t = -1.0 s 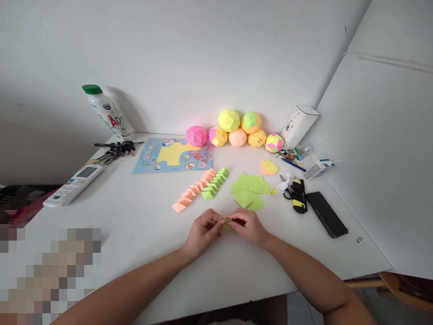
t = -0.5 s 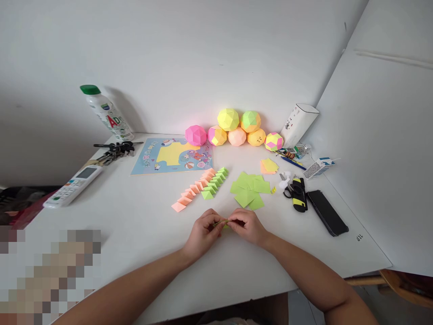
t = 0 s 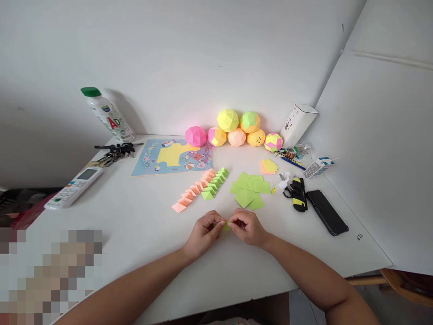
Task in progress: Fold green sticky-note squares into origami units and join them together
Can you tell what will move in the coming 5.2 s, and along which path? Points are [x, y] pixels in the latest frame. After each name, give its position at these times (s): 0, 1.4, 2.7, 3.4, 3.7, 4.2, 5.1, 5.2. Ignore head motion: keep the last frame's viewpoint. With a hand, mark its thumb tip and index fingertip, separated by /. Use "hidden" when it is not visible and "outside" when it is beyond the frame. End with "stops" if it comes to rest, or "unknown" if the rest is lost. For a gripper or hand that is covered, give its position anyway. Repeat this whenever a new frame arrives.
folded green sticky note: [226, 226] [228, 225] [223, 220] [226, 216] [226, 221] stops
left hand: [225, 221]/[225, 228] [224, 222]/[219, 229] [215, 219]/[225, 216] [222, 217]/[221, 212] [224, 218]/[226, 220] [223, 218]/[221, 227] [225, 221]/[221, 216] [225, 221]/[221, 217]
right hand: [230, 225]/[232, 229] [232, 225]/[235, 229] [235, 221]/[230, 224] [233, 222]/[231, 215] [233, 219]/[232, 213] [231, 223]/[233, 230] stops

